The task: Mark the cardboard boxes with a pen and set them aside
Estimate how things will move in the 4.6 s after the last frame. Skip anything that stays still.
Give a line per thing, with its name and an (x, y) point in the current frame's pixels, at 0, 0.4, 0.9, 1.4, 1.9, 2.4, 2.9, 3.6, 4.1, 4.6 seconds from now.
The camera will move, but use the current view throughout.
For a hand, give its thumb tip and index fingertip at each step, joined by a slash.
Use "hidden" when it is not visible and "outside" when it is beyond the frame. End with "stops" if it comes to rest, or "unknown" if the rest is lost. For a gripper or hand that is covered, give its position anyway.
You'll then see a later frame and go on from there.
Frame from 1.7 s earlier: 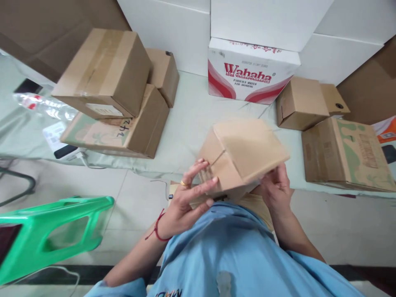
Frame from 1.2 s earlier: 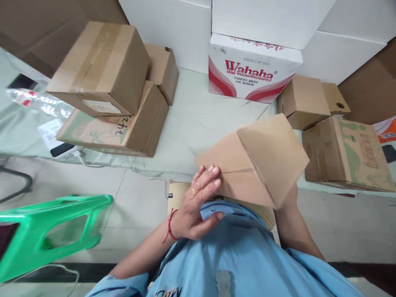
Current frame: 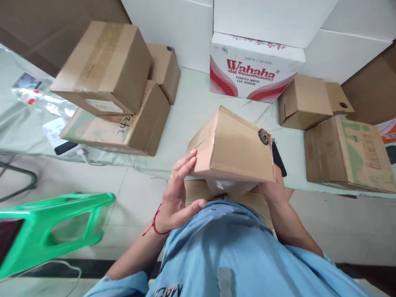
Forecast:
plain cardboard box with torn, blackened corner: (232, 150) (202, 142) (209, 146) (207, 149) (208, 145) (209, 145) (209, 146) (225, 148) (229, 152) (238, 152)
pen with black tip and clear barrel: hidden (251, 152) (246, 156) (315, 140) (275, 120) (272, 125) (313, 124) hidden hidden hidden
black smartphone: (279, 160) (279, 160) (279, 160) (279, 160) (279, 160) (279, 160) (279, 160) (269, 155) (270, 157) (295, 167)
left hand: (205, 202)/(194, 160) (185, 166)/(175, 155) (213, 173)/(217, 150) (212, 176)/(215, 155) (214, 173)/(216, 152) (214, 172)/(214, 151) (213, 172)/(215, 152) (217, 176)/(199, 141) (218, 179)/(211, 138) (228, 174)/(228, 146)
right hand: (254, 166)/(250, 159) (248, 166)/(240, 160) (249, 157)/(246, 157) (300, 128)/(309, 136) (242, 123)/(241, 123) (240, 128)/(238, 127) (276, 118)/(275, 116) (265, 166)/(283, 155) (263, 164)/(279, 157) (280, 179)/(309, 161)

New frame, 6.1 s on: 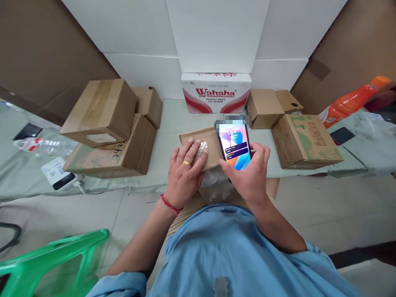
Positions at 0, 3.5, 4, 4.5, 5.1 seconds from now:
plain cardboard box with torn, blackened corner: (203, 148) (269, 138) stops
taped cardboard box with white label: (100, 112) hidden hidden hidden (195, 156)
black smartphone: (235, 145) (230, 153) stops
right hand: (221, 159)/(246, 144) (230, 168)/(238, 157) (226, 162)/(238, 149) (227, 158)/(230, 152) (211, 168)/(212, 162)

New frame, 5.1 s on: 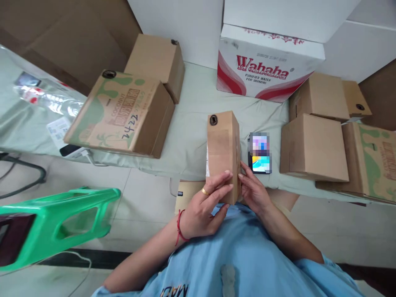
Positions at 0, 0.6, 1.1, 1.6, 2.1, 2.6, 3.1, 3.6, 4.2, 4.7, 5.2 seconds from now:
taped cardboard box with white label: (223, 157) (211, 160) (233, 161) (212, 167) (211, 180) (190, 158) (215, 141) (220, 153) (213, 165) (224, 166) (225, 166)
left hand: (226, 205)/(236, 187) (199, 174)/(186, 154) (217, 200)/(202, 165) (201, 198)/(201, 173) (197, 190)/(211, 195) (187, 171)/(204, 159) (198, 148)/(207, 145) (209, 169)/(201, 150) (210, 186)/(200, 169) (219, 185)/(213, 162) (220, 187)/(214, 165)
right hand: (238, 174)/(236, 163) (230, 184)/(231, 166) (240, 188)/(240, 164) (248, 207)/(242, 182) (241, 218)/(225, 211) (251, 208)/(240, 207) (258, 184)/(253, 174) (240, 181)/(236, 161) (236, 187)/(229, 179) (248, 160)/(253, 157) (255, 161)/(258, 149)

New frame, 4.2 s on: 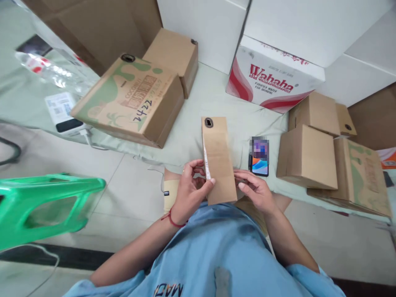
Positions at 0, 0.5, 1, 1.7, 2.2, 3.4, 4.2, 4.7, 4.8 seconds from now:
taped cardboard box with white label: (218, 159) (230, 161) (231, 161) (236, 159) stops
pen with black tip and clear barrel: (250, 159) (250, 159) (250, 159) (252, 157) (273, 126) (257, 116) (255, 117) stops
black smartphone: (259, 157) (261, 152) (263, 151) (269, 149) stops
left hand: (214, 178)/(205, 163) (223, 179)/(219, 157) (223, 182)/(219, 160) (233, 180)/(239, 169) (245, 181)/(249, 160) (243, 177)/(247, 160) stops
right hand: (239, 182)/(232, 175) (248, 161)/(253, 159) (254, 163)/(258, 152) (251, 163)/(253, 163) (256, 125)/(255, 124) (240, 118)/(240, 125) (241, 121)/(242, 128) (234, 122)/(235, 129) (236, 120)/(238, 128)

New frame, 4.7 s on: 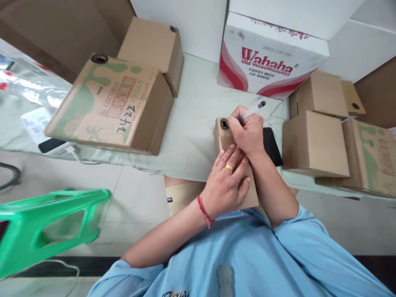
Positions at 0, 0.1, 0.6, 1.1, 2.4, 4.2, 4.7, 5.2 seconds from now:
taped cardboard box with white label: (236, 162) (236, 161) (236, 161) (237, 162) (241, 165) (286, 141) (319, 125) (361, 104)
pen with black tip and clear barrel: (249, 113) (251, 113) (249, 112) (261, 153) hidden hidden (256, 163) (256, 163)
black smartphone: (272, 147) (272, 147) (272, 147) (272, 147) (258, 136) hidden (274, 157) (274, 157)
left hand: (247, 178)/(250, 157) (247, 178)/(250, 157) (247, 178)/(249, 158) (246, 177)/(250, 156) (245, 221)/(242, 185) (247, 194)/(251, 185) (208, 173)/(206, 169) (40, 140)/(62, 142)
right hand: (230, 119)/(233, 127) (233, 116)/(236, 125) (232, 112)/(232, 119) (255, 155)/(265, 164) (243, 156)/(271, 133) (308, 183)/(287, 166) unknown

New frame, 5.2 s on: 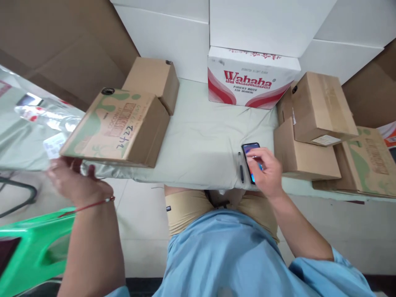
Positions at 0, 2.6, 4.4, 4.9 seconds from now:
green-printed coconut carton marked 2422: (118, 128) (221, 183) (190, 185) (197, 171)
left hand: (53, 160)/(71, 161) (181, 191)/(183, 186) unknown
right hand: (248, 157)/(245, 158) (271, 167)/(247, 164) (240, 203)/(234, 184) (216, 219)/(213, 175)

